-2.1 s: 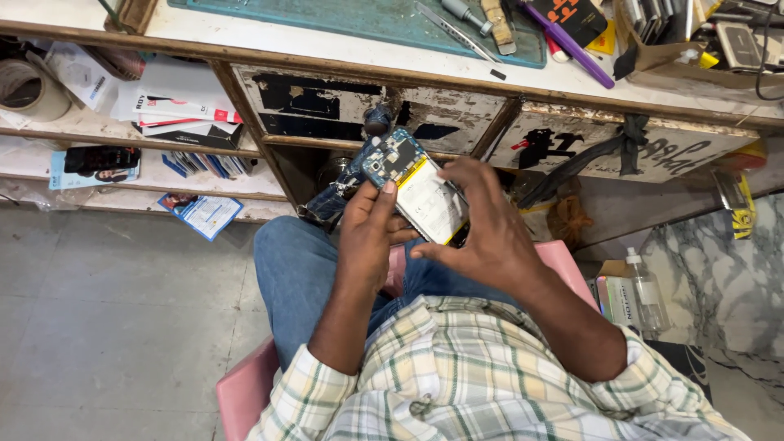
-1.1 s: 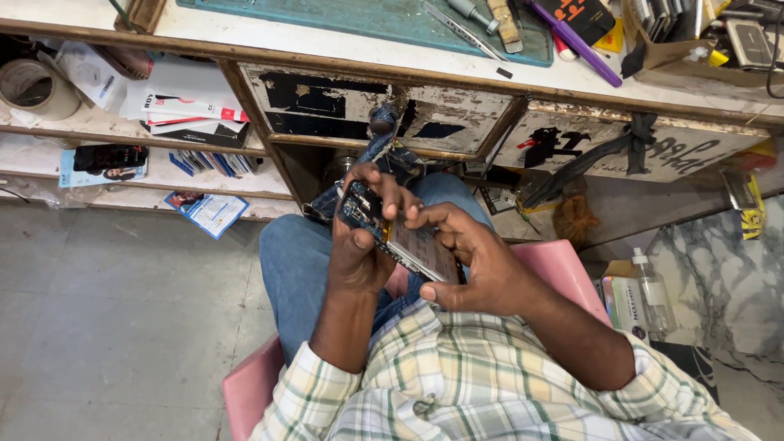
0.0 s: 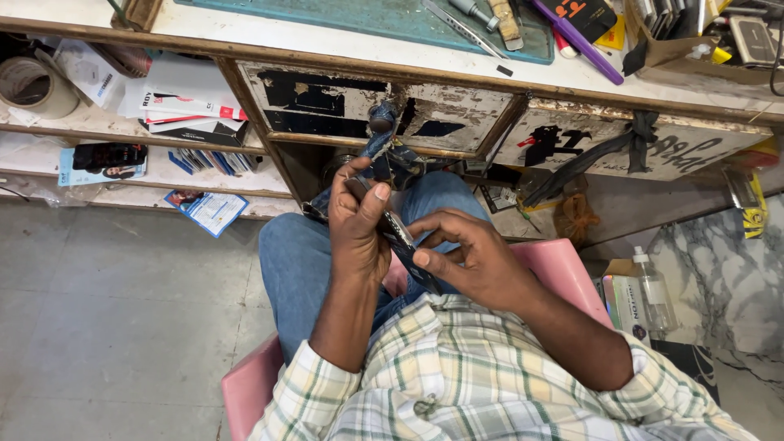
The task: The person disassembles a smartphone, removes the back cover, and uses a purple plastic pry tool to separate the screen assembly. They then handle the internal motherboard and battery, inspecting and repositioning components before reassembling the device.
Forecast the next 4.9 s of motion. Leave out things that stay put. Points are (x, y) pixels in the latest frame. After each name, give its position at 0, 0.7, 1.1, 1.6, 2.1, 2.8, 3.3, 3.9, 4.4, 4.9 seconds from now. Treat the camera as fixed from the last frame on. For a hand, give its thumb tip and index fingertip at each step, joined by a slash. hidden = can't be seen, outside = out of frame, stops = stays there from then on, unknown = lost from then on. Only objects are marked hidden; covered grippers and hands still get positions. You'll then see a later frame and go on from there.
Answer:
opened smartphone with exposed battery and motherboard: (397, 233) (406, 248) stops
left hand: (383, 187)/(365, 161) (424, 202)/(399, 171) (428, 202)/(404, 174) stops
right hand: (416, 259)/(409, 232) (429, 244)/(426, 244) (429, 246)/(428, 247) stops

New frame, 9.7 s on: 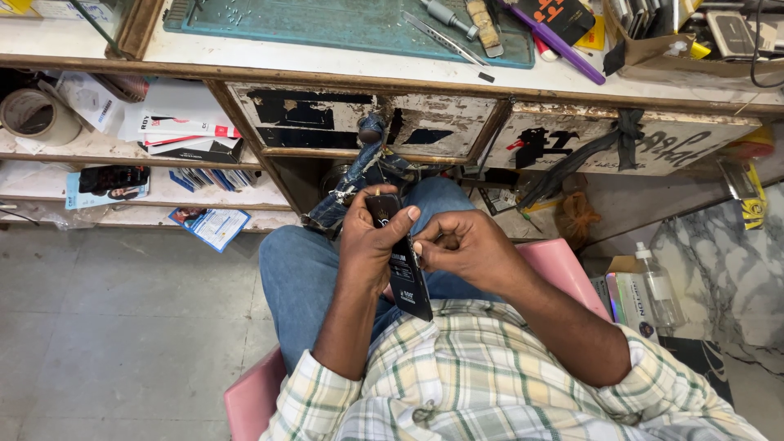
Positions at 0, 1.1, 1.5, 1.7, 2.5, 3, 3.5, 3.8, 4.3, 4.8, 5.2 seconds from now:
opened smartphone with exposed battery and motherboard: (401, 257) (395, 247) (379, 240) (377, 238) (377, 240) (401, 215) (406, 209) (406, 213) (402, 212) (401, 213) (396, 213)
left hand: (413, 209)/(394, 190) (396, 200)/(378, 180) (362, 208)/(356, 170) (345, 224)/(352, 168) (335, 223)/(355, 166) (332, 179)/(366, 164) (376, 189)/(369, 162) (377, 189)/(366, 157) (380, 190)/(392, 166) (391, 205)/(393, 176) (379, 203)/(376, 179)
right hand: (419, 249)/(421, 254) (409, 258)/(404, 236) (395, 291)/(394, 232) (398, 291)/(394, 231) (398, 286)/(393, 240) (436, 227)/(410, 218) (453, 207)/(408, 213) (449, 226)/(411, 211) (420, 258)/(421, 215) (416, 257)/(420, 221) (414, 256)/(413, 226)

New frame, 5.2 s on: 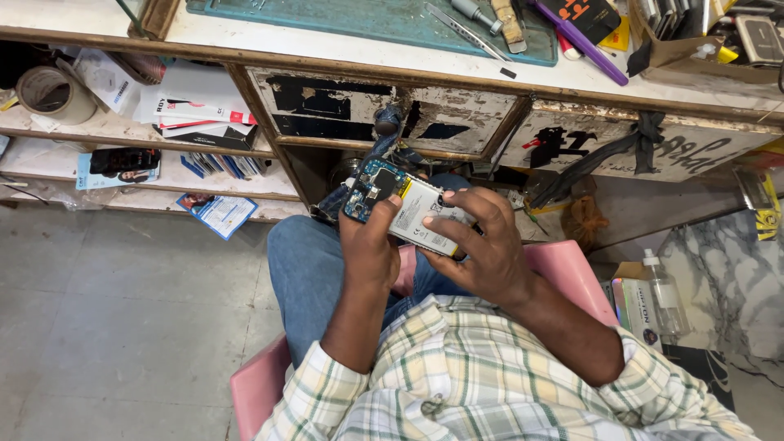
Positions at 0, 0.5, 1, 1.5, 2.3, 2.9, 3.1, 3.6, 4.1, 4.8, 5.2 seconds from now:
opened smartphone with exposed battery and motherboard: (410, 208) (410, 209) (406, 211) (402, 214) (414, 201) (400, 231) (398, 241) (396, 232) (394, 231) (412, 204) (437, 220)
left hand: (394, 198)/(392, 174) (389, 199)/(383, 182) (394, 195)/(390, 178) (388, 197)/(386, 178) (384, 184)/(395, 176) (346, 241)/(373, 177) (352, 243)/(366, 181) (368, 218)/(369, 161) (391, 191)/(370, 161) (436, 207)/(418, 144) (455, 217)/(453, 161)
right hand: (426, 252)/(428, 222) (425, 251)/(425, 224) (423, 250)/(421, 228) (418, 255)/(415, 234) (425, 253)/(432, 217) (423, 282)/(420, 243) (426, 289)/(419, 247) (427, 278)/(417, 242) (423, 275)/(410, 240) (427, 265)/(441, 215) (446, 211)/(453, 201)

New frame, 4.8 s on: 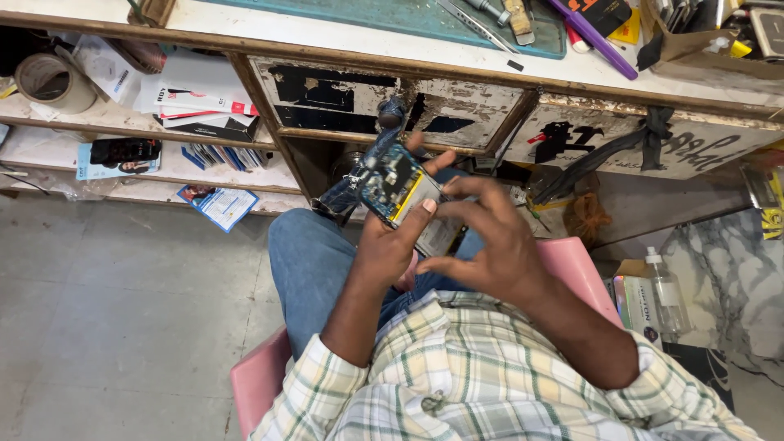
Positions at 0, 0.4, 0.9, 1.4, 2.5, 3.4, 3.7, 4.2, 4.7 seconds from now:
opened smartphone with exposed battery and motherboard: (412, 198) (436, 215) (438, 217) (434, 218) (419, 213) (427, 205) (424, 206) (423, 206) (442, 217)
left hand: (436, 202)/(417, 137) (455, 212)/(453, 154) (456, 217)/(456, 154) (452, 220)/(454, 157) (434, 217)/(426, 145) (405, 191)/(410, 165) (401, 192)/(406, 168) (406, 192)/(409, 169) (433, 206)/(441, 186)
right hand: (427, 261)/(441, 210) (446, 205)/(453, 195) (450, 206)/(452, 197) (446, 207)/(449, 195) (446, 218)/(452, 186) (438, 218)/(447, 192) (435, 222)/(444, 193) (436, 215)/(446, 183) (444, 206)/(441, 190)

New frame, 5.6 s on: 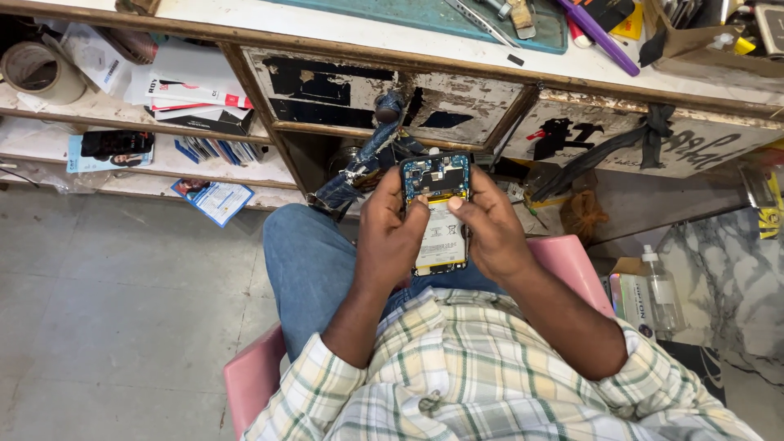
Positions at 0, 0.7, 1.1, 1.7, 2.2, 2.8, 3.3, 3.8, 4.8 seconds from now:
opened smartphone with exposed battery and motherboard: (437, 214) (440, 215) (442, 213) (445, 214) (445, 215) (445, 215) (445, 215) (422, 208) (400, 253)
left hand: (425, 198)/(433, 174) (426, 201)/(436, 177) (431, 201)/(438, 182) (434, 205)/(440, 183) (434, 204)/(441, 184) (433, 203)/(441, 182) (435, 204)/(439, 181) (405, 202)/(402, 184) (372, 275)/(396, 189)
right hand: (450, 202)/(440, 175) (457, 197)/(445, 177) (464, 198)/(450, 180) (465, 198)/(452, 182) (468, 200)/(452, 183) (468, 200)/(453, 183) (463, 196)/(452, 181) (434, 197)/(439, 149) (433, 310)/(423, 227)

